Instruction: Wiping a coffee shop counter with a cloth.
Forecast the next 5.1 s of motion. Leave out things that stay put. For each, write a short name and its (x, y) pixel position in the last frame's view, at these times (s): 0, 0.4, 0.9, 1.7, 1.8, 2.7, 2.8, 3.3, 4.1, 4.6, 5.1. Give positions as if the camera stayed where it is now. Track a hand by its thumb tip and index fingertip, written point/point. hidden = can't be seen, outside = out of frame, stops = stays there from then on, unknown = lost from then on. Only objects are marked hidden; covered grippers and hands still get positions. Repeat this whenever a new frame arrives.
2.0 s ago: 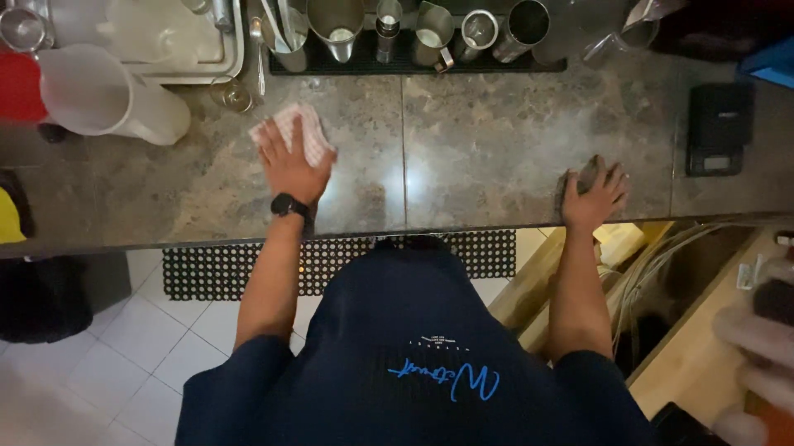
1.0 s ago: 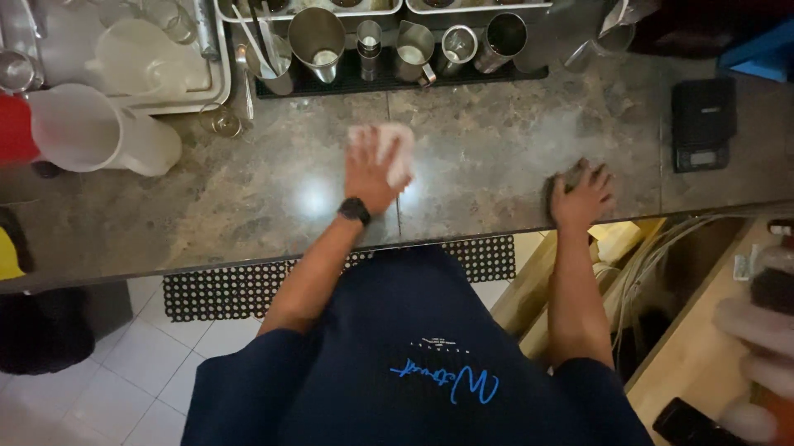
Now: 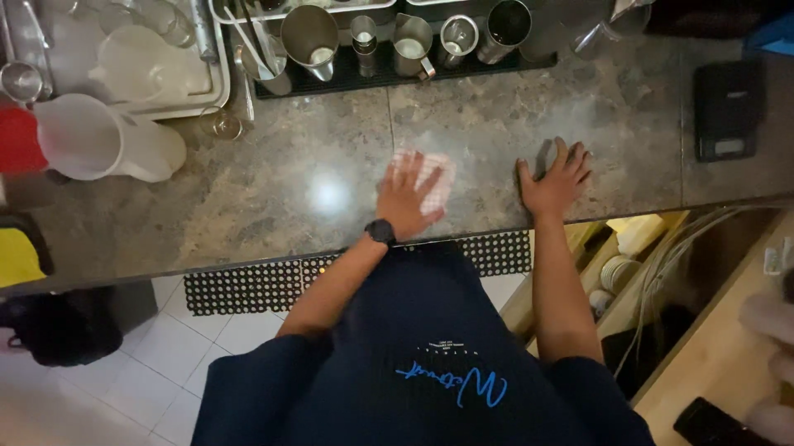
pink and white checked cloth: (422, 182) (358, 156) (460, 164) (575, 164) (597, 155) (598, 145) (571, 153) (635, 148) (600, 152) (626, 167) (531, 173)
left hand: (438, 207)/(435, 165) (393, 179)/(367, 141) (479, 187)/(459, 146) (471, 180)/(448, 149) (472, 180)/(450, 149) (475, 177)/(451, 145) stops
right hand: (519, 163)/(555, 140) (514, 164)/(548, 142) (511, 171)/(531, 150) (571, 177)/(595, 163) (591, 166)/(617, 156) (572, 166)/(595, 136) (548, 179)/(564, 146) (604, 167)/(635, 138) (570, 173)/(589, 143) (608, 193)/(614, 158) (520, 200)/(525, 166)

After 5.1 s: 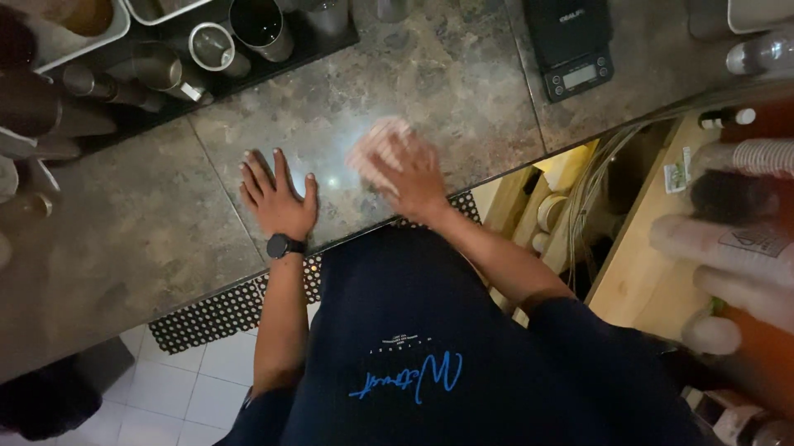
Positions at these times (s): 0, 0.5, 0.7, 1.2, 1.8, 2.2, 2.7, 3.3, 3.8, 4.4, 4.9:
pink and white checked cloth: (385, 152) (448, 95) (376, 139) (459, 73) (449, 110) (419, 159) (404, 138) (420, 139) (451, 128) (439, 129) (453, 138)
left hand: (313, 173)/(278, 148) (313, 175)/(274, 149) (313, 174)/(274, 148) (311, 174)/(274, 145) (316, 177)/(281, 149) (316, 176)/(278, 148) (316, 177)/(285, 150) (314, 179)/(286, 152) (311, 177)/(283, 149) (309, 179)/(282, 151) (232, 189)/(205, 162)
right hand: (384, 183)/(372, 148) (427, 125)/(437, 88) (374, 176)/(365, 141) (432, 97)/(451, 63) (424, 113)/(447, 79) (399, 179)/(391, 143) (388, 156)/(388, 124) (400, 160)/(395, 126) (424, 141)/(436, 109) (411, 144)/(422, 109) (423, 142)/(438, 109)

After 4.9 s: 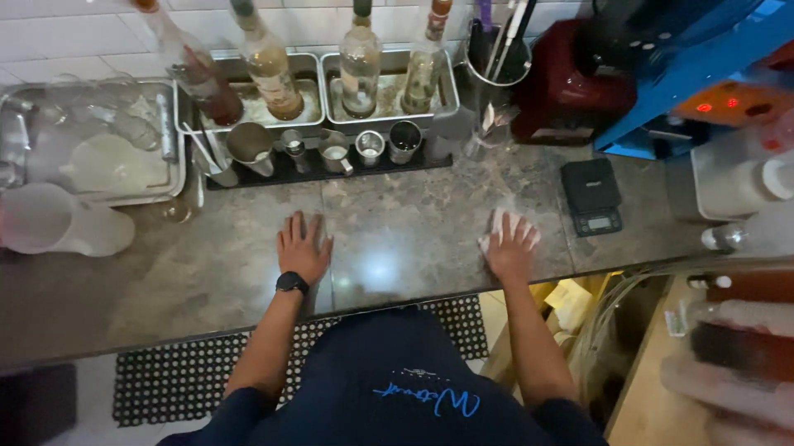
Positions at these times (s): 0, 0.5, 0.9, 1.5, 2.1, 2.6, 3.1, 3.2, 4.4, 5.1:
pink and white checked cloth: (509, 235) (410, 270) (349, 231) (461, 225) (485, 232) (455, 227) (366, 223) (410, 208) (465, 214) (478, 219)
left hand: (332, 240)/(320, 215) (326, 238)/(315, 211) (315, 235)/(313, 212) (324, 236)/(313, 210) stops
right hand: (485, 235)/(499, 213) (392, 289)/(388, 260) (337, 249)/(336, 227) (433, 225)/(450, 204) (458, 232)/(474, 213) (434, 244)/(448, 219) (355, 237)/(351, 215) (394, 217)/(394, 197) (437, 222)/(454, 197) (453, 222)/(470, 201)

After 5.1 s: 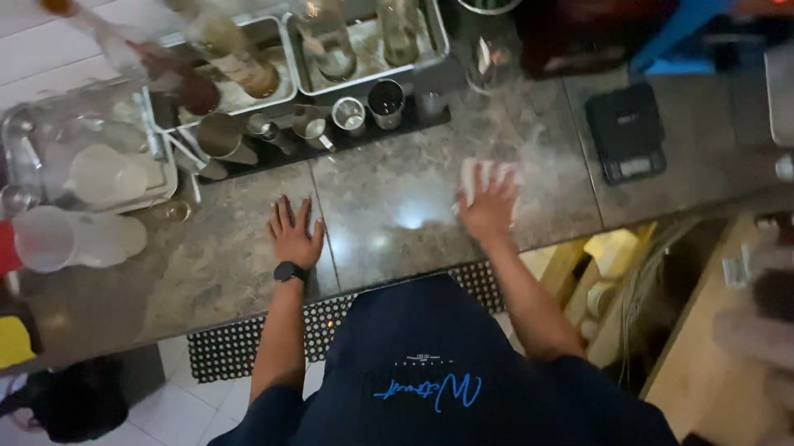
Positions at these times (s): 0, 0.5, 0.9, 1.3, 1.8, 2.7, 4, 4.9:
pink and white checked cloth: (489, 186) (495, 187) (488, 179) (488, 178) (489, 180) (486, 177) (403, 197) (381, 199)
pale syrup bottle with white pump: (398, 27) (398, 27) (398, 27) (401, 16) (411, 18) (405, 2) stops
left hand: (322, 221)/(308, 198) (380, 159)/(365, 139) (411, 16)/outside outside (412, 8)/outside (331, 30)/outside (224, 25)/outside (218, 62)/(200, 53)
right hand: (460, 193)/(478, 166) (471, 195)/(478, 168) (459, 193)/(475, 160) (459, 194)/(474, 159) (460, 192)/(477, 158) (458, 190)/(474, 157) (367, 213)/(391, 176) (354, 207)/(373, 181)

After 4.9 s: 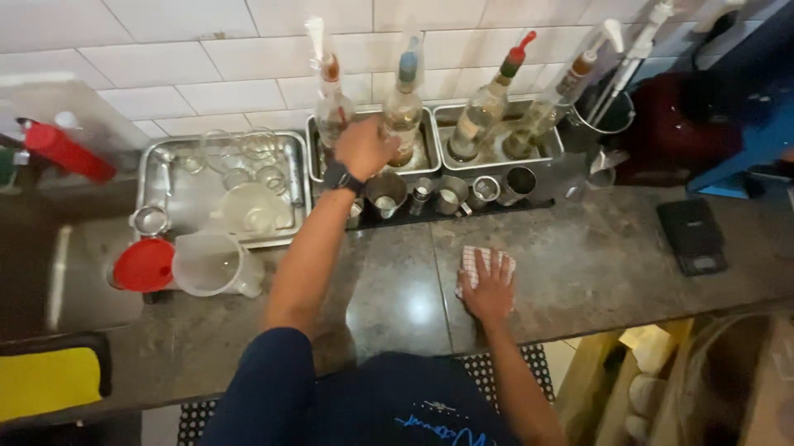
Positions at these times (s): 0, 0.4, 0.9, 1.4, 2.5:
pink and white checked cloth: (486, 270) (485, 268) (487, 267) (489, 266) (523, 288)
left hand: (395, 141)/(376, 132) (345, 139)/(322, 83) (355, 126)/(329, 88) (359, 137)/(308, 86) (368, 324)/(348, 303)
right hand: (460, 275)/(476, 253) (461, 273)/(478, 250) (465, 271)/(481, 247) (466, 270)/(482, 245) (500, 293)/(511, 271)

